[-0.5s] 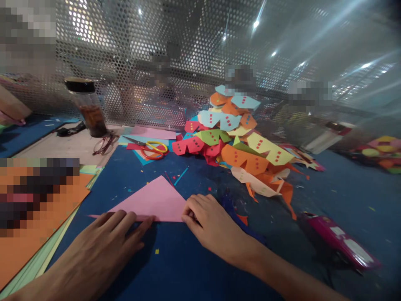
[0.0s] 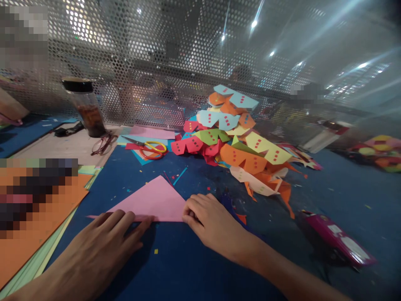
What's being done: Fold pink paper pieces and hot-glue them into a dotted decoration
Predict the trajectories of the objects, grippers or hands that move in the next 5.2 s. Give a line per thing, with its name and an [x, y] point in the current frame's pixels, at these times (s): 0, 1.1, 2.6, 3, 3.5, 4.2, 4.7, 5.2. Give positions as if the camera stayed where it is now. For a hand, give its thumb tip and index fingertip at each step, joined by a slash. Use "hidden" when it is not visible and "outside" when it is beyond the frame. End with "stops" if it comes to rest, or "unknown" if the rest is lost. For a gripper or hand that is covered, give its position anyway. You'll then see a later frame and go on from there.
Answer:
left hand: [130, 236]/[151, 224] [127, 235]/[150, 223] [125, 238]/[150, 225] [131, 239]/[149, 223] [126, 248]/[138, 224] [93, 246]/[107, 235] [144, 239]/[154, 221] [144, 238]/[154, 221]
right hand: [185, 214]/[187, 220] [189, 217]/[194, 219] [174, 231]/[163, 221] [174, 229]/[163, 222] [176, 227]/[162, 222] [177, 226]/[163, 223] [174, 227]/[162, 221] [170, 229]/[162, 220]

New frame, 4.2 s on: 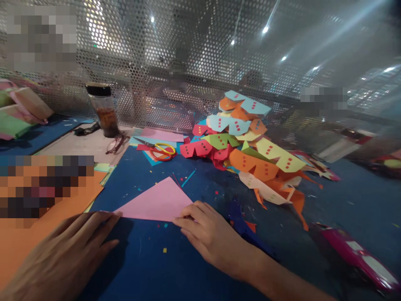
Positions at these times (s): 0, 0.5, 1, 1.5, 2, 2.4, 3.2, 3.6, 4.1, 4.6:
left hand: [106, 241]/[117, 232] [153, 238]/[163, 222] [153, 237]/[162, 222] [156, 241]/[162, 223] [155, 240]/[162, 223] [154, 240]/[162, 223] [153, 242]/[162, 221] [148, 235]/[162, 225] [144, 233]/[158, 225] [142, 232]/[158, 226]
right hand: [185, 228]/[172, 224] [182, 229]/[171, 222] [179, 230]/[171, 220] [184, 230]/[175, 225] [187, 230]/[181, 228] [191, 230]/[187, 230] [202, 210]/[198, 215] [191, 221]/[190, 219] [192, 214]/[193, 219] [198, 215]/[196, 219]

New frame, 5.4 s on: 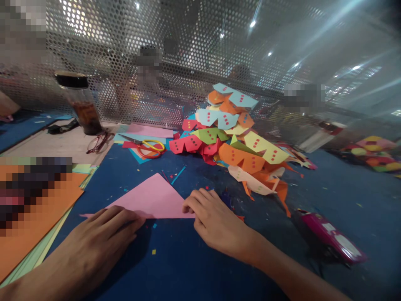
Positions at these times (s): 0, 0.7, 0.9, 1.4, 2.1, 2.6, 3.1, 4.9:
left hand: [131, 236]/[147, 226] [131, 228]/[149, 219] [133, 224]/[148, 218] [133, 220]/[146, 215] [134, 215]/[140, 217] [138, 213]/[137, 212] [137, 210]/[136, 210] [107, 228]/[138, 217]
right hand: [201, 217]/[187, 216] [178, 217]/[179, 217] [178, 215]/[179, 217] [180, 213]/[180, 218] [178, 215]/[178, 219] [177, 212]/[180, 216] [177, 209]/[180, 213] [185, 214]/[182, 216]

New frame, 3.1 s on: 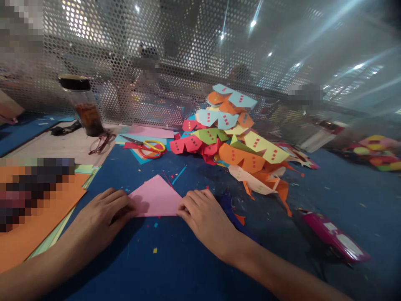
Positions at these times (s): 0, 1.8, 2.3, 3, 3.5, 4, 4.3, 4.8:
left hand: [139, 209]/[138, 210] [109, 227]/[139, 216] [111, 225]/[140, 217] [140, 234]/[147, 220] [139, 231]/[153, 215] [143, 232]/[154, 216] stops
right hand: [178, 209]/[181, 212] [186, 213]/[183, 216] [186, 213]/[185, 217] [184, 217]/[181, 221] [181, 220]/[174, 219] [180, 221]/[170, 218] [179, 221]/[167, 217] [177, 224]/[165, 215]

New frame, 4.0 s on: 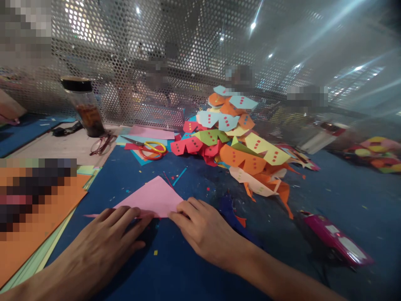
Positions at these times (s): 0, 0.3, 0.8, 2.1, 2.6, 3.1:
left hand: [143, 234]/[155, 217] [143, 235]/[155, 218] [146, 234]/[156, 219] [140, 240]/[150, 220] [141, 246]/[146, 221] [134, 248]/[140, 221]
right hand: [180, 223]/[171, 220] [180, 223]/[168, 219] [177, 226]/[166, 217] [179, 225]/[171, 222] [182, 221]/[180, 223] [180, 216]/[181, 221]

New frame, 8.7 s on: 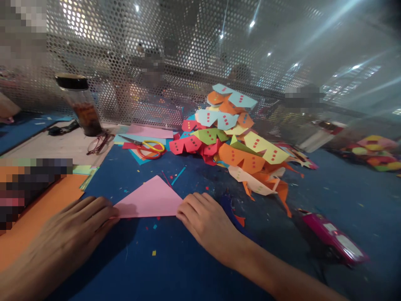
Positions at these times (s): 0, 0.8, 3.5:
left hand: [115, 218]/[115, 217] [120, 213]/[115, 217] [128, 232]/[141, 215]
right hand: [179, 212]/[182, 216] [179, 209]/[182, 213] [192, 209]/[181, 207]

